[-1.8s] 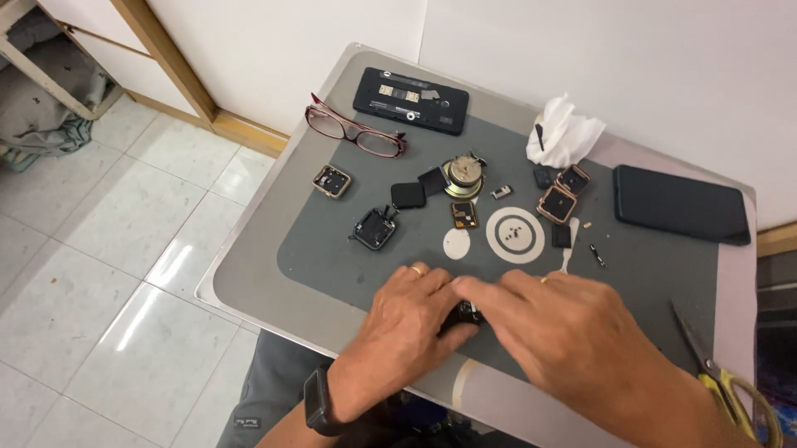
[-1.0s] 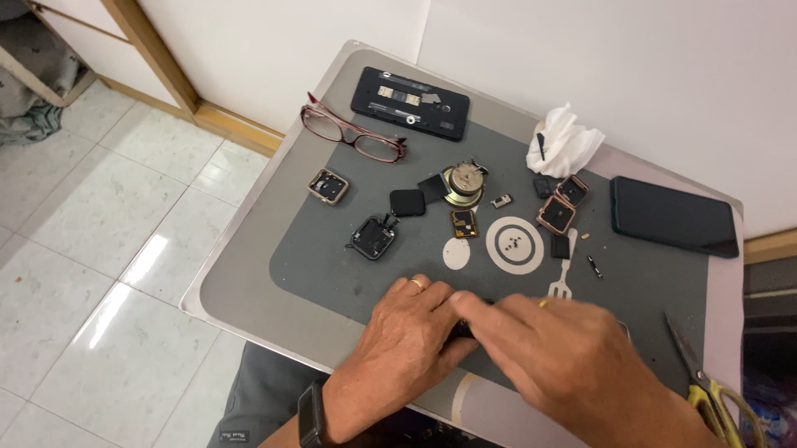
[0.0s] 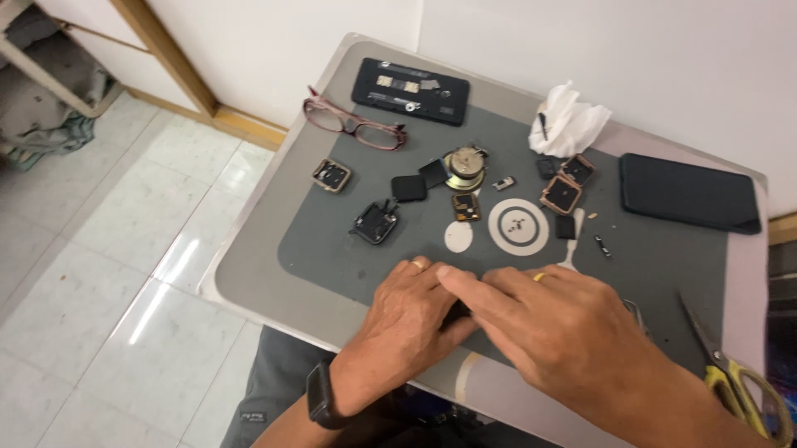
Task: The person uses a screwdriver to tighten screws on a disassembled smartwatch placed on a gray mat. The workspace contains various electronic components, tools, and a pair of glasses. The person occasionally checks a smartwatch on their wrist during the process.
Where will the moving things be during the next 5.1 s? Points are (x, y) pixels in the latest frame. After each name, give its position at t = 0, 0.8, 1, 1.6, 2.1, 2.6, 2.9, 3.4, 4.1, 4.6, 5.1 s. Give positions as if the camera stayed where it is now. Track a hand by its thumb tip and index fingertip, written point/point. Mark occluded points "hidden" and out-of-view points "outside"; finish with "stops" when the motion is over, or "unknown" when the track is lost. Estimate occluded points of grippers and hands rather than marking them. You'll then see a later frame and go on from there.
black precision screwdriver: hidden (595, 275) (619, 223) (607, 222) (611, 226) (612, 227) (571, 241) (514, 262) (503, 264) (503, 272) (506, 275)
left hand: (486, 307)/(464, 302) (479, 334)/(474, 282) (460, 256)/(463, 226) (464, 167)/(451, 182) (471, 148)/(465, 159) (462, 173)/(461, 199) (425, 262)/(412, 268) (410, 267)/(415, 263) (424, 277)/(422, 264) (433, 281)/(429, 272) (434, 278)/(432, 273)
right hand: (485, 308)/(449, 270) (562, 273)/(569, 219) (614, 211)/(641, 170) (600, 215)/(632, 177) (605, 218)/(640, 181) (608, 216)/(646, 176) (569, 234)/(591, 191) (516, 255)/(520, 214) (504, 257)/(512, 212) (505, 265)/(515, 218) (504, 269)/(517, 223)

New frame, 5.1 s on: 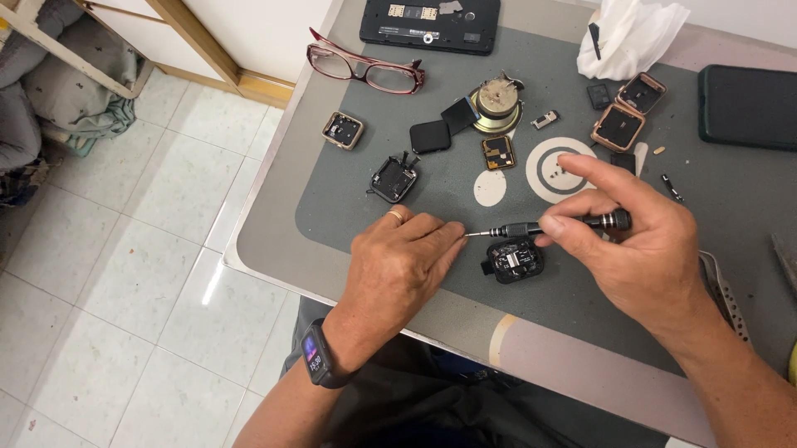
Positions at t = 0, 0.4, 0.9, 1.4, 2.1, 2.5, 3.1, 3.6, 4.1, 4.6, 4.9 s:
black precision screwdriver: (548, 227) (550, 229) (552, 229) (555, 233) (645, 252) (634, 295) (608, 305) (583, 290) (578, 289) (574, 286) (568, 285)
left hand: (463, 234)/(461, 229) (465, 239)/(462, 230) (466, 241)/(464, 231) (467, 242)/(464, 234) (508, 297)/(471, 222) (508, 296)/(494, 233) (505, 290)/(507, 236) stops
right hand: (546, 220)/(561, 163) (548, 222)/(563, 164) (550, 228)/(566, 159) (547, 231)/(563, 167) (631, 260)/(678, 174) (628, 317)/(625, 247) (608, 328)/(597, 267) (588, 293)/(578, 266) (581, 291)/(570, 259) (579, 287)/(567, 258) (565, 288)/(564, 257)

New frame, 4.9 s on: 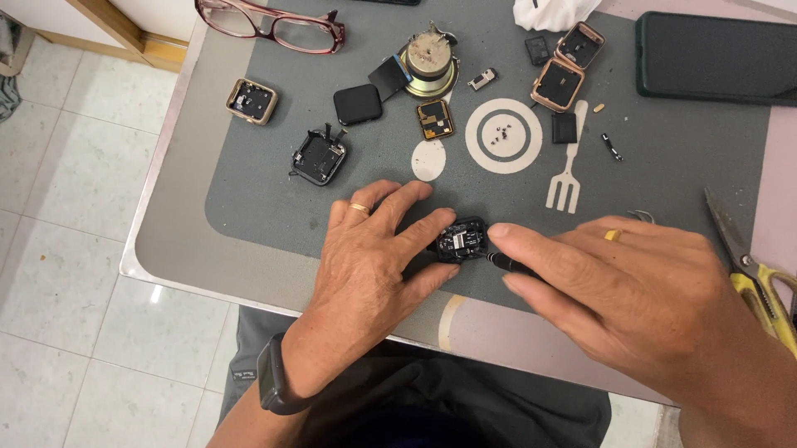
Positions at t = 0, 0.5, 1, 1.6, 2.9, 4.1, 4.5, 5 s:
black precision screwdriver: (513, 265) (502, 261) (492, 258) hidden (531, 267) (525, 268) (501, 264) (498, 261)
right hand: (511, 268)/(507, 236) (521, 272)/(479, 243) (518, 270)/(497, 248) (519, 272)/(488, 253) (513, 259)/(510, 222) (507, 266)/(499, 228) (516, 261)/(500, 240) (522, 268)/(492, 242)

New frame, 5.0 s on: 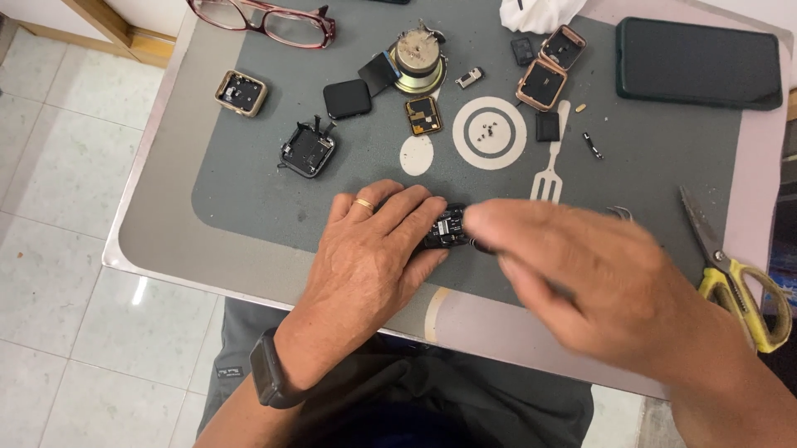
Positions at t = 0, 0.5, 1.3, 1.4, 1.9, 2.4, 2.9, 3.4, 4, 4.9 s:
black precision screwdriver: (483, 246) (494, 244) (478, 202) (490, 197) hidden hidden hidden hidden hidden hidden
opened black smartwatch body: (446, 228) (446, 227) (428, 205) (428, 203) (426, 208) (421, 215) hidden hidden (421, 213) (420, 208)
left hand: (445, 248)/(439, 202) (446, 248)/(438, 202) (429, 229)/(417, 186) (429, 226)/(413, 183) (431, 223)/(416, 180) (431, 223)/(416, 184) (425, 227)/(415, 190) (399, 240)/(388, 208) (425, 227)/(409, 191) (426, 226)/(414, 183)
right hand: (507, 255)/(478, 227) (494, 248)/(483, 221) (484, 207)/(473, 202) (468, 202)/(502, 202) (468, 199)/(462, 197) (475, 188)/(470, 212) (488, 213)/(469, 213) (487, 224)/(463, 219) (473, 206)/(410, 183) (461, 199)/(427, 179)

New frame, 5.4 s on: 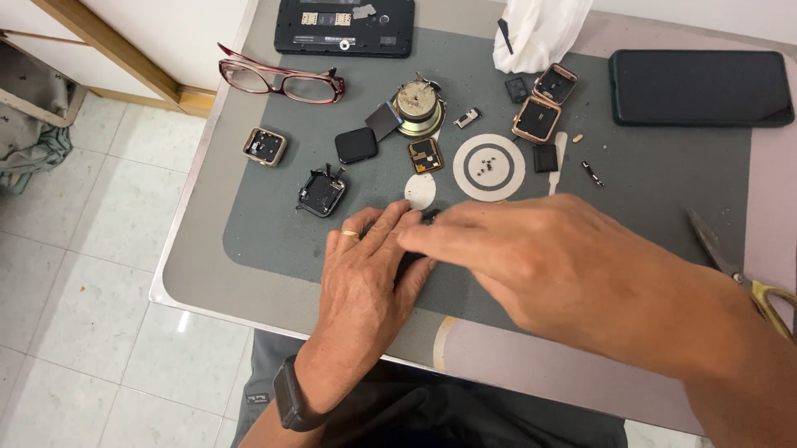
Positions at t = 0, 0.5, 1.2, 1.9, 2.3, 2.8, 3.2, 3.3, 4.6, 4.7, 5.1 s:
opened black smartwatch body: (423, 229) (426, 239) (423, 244) (420, 250) (421, 247) (424, 244) (421, 247) (426, 241) (426, 242) (428, 240) (424, 246)
right hand: (467, 247)/(405, 232) (463, 235)/(416, 221) (478, 244)/(402, 231) (470, 235)/(396, 216) (453, 240)/(416, 226) (471, 232)/(406, 212) (467, 240)/(403, 216) (445, 235)/(461, 231) (456, 224)/(438, 216) (464, 229)/(419, 211) (486, 235)/(403, 214)

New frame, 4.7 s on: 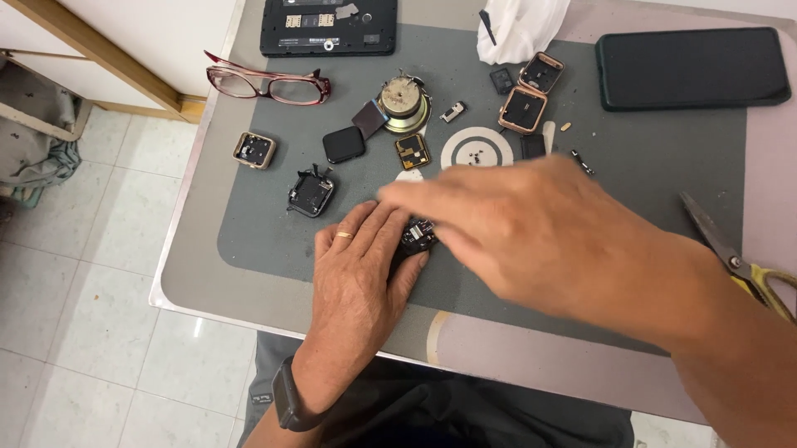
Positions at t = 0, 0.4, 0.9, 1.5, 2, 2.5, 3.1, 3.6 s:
opened black smartwatch body: (416, 235) (413, 241) (413, 238) (410, 245) (416, 236) (407, 249) (414, 243) (409, 243)
right hand: (443, 221)/(396, 206) (465, 227)/(381, 209) (431, 218)/(414, 207) (447, 233)/(398, 222) (447, 223)/(405, 211) (454, 234)/(383, 218) (456, 226)/(382, 207) (420, 226)/(400, 191)

